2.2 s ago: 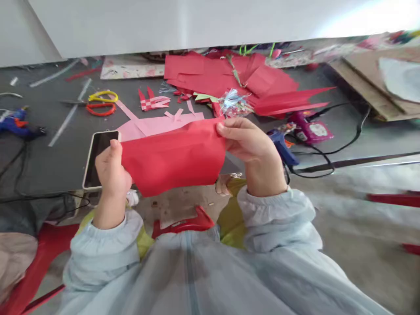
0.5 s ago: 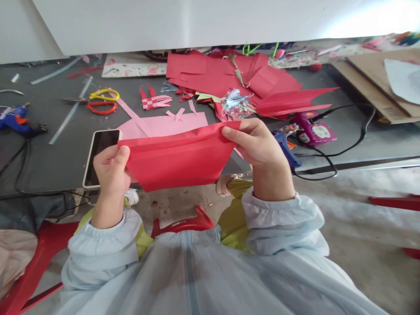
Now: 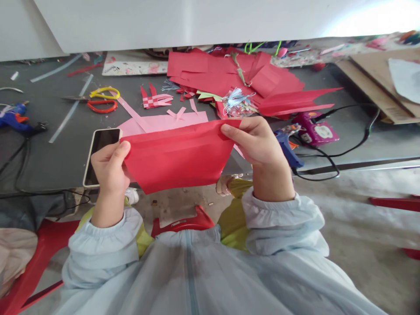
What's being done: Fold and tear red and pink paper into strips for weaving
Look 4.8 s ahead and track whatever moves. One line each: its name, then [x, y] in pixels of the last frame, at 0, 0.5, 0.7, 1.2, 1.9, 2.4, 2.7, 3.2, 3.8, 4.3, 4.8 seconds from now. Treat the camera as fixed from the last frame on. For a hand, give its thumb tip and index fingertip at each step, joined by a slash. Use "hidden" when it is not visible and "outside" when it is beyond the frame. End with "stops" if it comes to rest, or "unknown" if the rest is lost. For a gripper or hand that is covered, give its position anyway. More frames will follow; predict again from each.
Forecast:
creased red paper sheet: [178, 157] [180, 157] [179, 157] [179, 158] [187, 166] [190, 174] [188, 173] [182, 177] [175, 188] [173, 192] [180, 187]
left hand: [129, 143]/[125, 159] [131, 141]/[124, 165] [131, 142]/[126, 166] [130, 140]/[124, 160] [146, 146]/[136, 164] [163, 149]/[157, 163] [163, 151]/[165, 157] [163, 149]/[162, 150] [165, 160]/[162, 159] [171, 168]/[169, 169] [171, 164]/[169, 169]
right hand: [220, 127]/[222, 141] [221, 127]/[221, 139] [222, 128]/[220, 138] [218, 131]/[215, 138] [213, 138]/[215, 138] [186, 146]/[188, 148] [184, 143]/[184, 146] [186, 157]/[188, 159] [191, 182]/[195, 183] [173, 165]/[173, 165] [170, 161]/[173, 162]

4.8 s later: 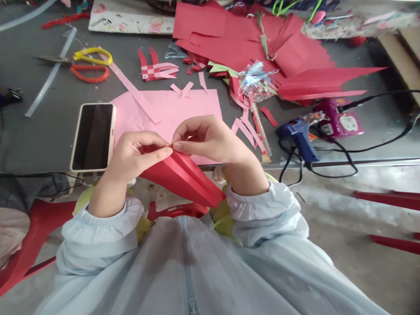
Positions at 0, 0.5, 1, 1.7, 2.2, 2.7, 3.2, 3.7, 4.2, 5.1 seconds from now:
left hand: [172, 150]/[169, 156] [172, 147]/[170, 153] [172, 144]/[169, 147] [172, 143]/[170, 144] [174, 147]/[173, 150] [174, 152]/[169, 155] [174, 148]/[170, 153] [174, 151]/[166, 157] [174, 149]/[167, 153] [172, 151]/[170, 151]

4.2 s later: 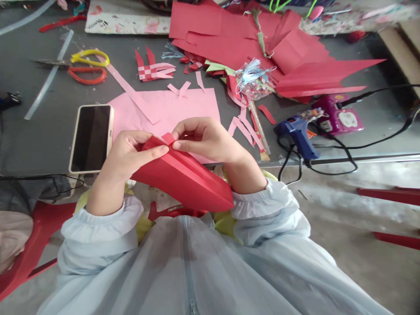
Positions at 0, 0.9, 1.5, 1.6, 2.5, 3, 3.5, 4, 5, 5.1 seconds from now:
creased red paper sheet: [182, 179] [181, 177] [175, 153] [175, 142] [196, 147] [185, 155] [179, 170] [180, 162] [177, 157] [177, 157]
left hand: [170, 150]/[165, 153] [169, 152]/[167, 151] [120, 124]/[119, 107] [118, 129]/[116, 107] [163, 126]/[180, 121] [160, 132]/[171, 133] [160, 140]/[172, 142] [164, 139]/[172, 140] [161, 138]/[168, 141] [161, 138]/[169, 138]
right hand: [168, 148]/[171, 146] [169, 153]/[173, 148] [187, 123]/[191, 125] [204, 102]/[203, 110] [170, 117]/[177, 120] [166, 138]/[171, 138] [162, 145]/[169, 147] [162, 142]/[172, 142] [161, 132]/[168, 137] [163, 132]/[168, 137]

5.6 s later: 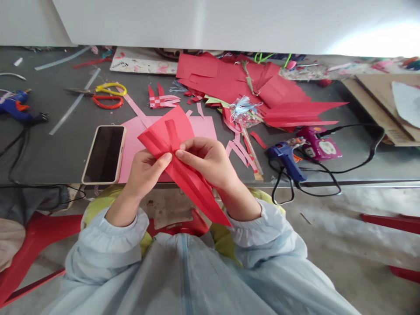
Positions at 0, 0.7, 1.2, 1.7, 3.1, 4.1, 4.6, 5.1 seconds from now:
creased red paper sheet: [182, 169] [183, 167] [178, 164] [178, 161] [174, 155] [172, 151] [171, 148] [167, 145]
left hand: [169, 155]/[174, 157] [176, 158]/[178, 161] [169, 157]/[173, 163] [175, 160]/[179, 165] [170, 157]/[175, 160] [175, 158]/[178, 170] [177, 160]/[181, 167] [174, 158]/[178, 166]

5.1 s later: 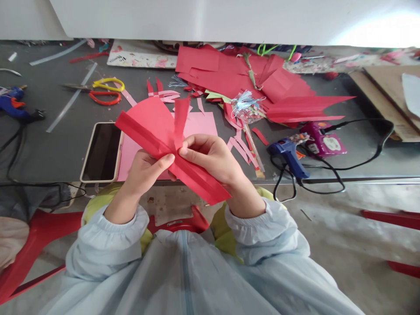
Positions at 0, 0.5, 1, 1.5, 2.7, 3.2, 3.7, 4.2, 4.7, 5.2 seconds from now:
creased red paper sheet: [165, 142] [164, 143] [162, 138] [161, 137] [161, 130] [159, 130] [154, 127] [154, 127] [147, 122] [146, 120]

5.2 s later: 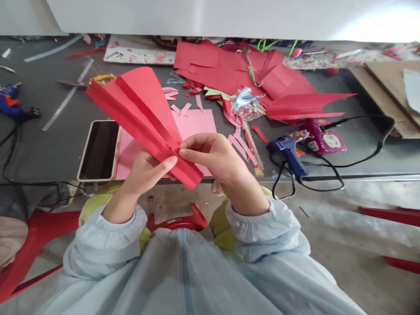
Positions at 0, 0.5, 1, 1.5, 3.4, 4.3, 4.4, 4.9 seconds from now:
creased red paper sheet: [143, 118] [137, 114] [135, 111] [134, 111] [129, 100] [130, 101] [128, 100] [120, 98]
left hand: [176, 158]/[178, 159] [175, 156]/[178, 166] [172, 155]/[175, 169] [173, 154]/[175, 164] [175, 157]/[175, 172] [175, 157]/[175, 175] [174, 156]/[174, 174] [171, 154]/[179, 163]

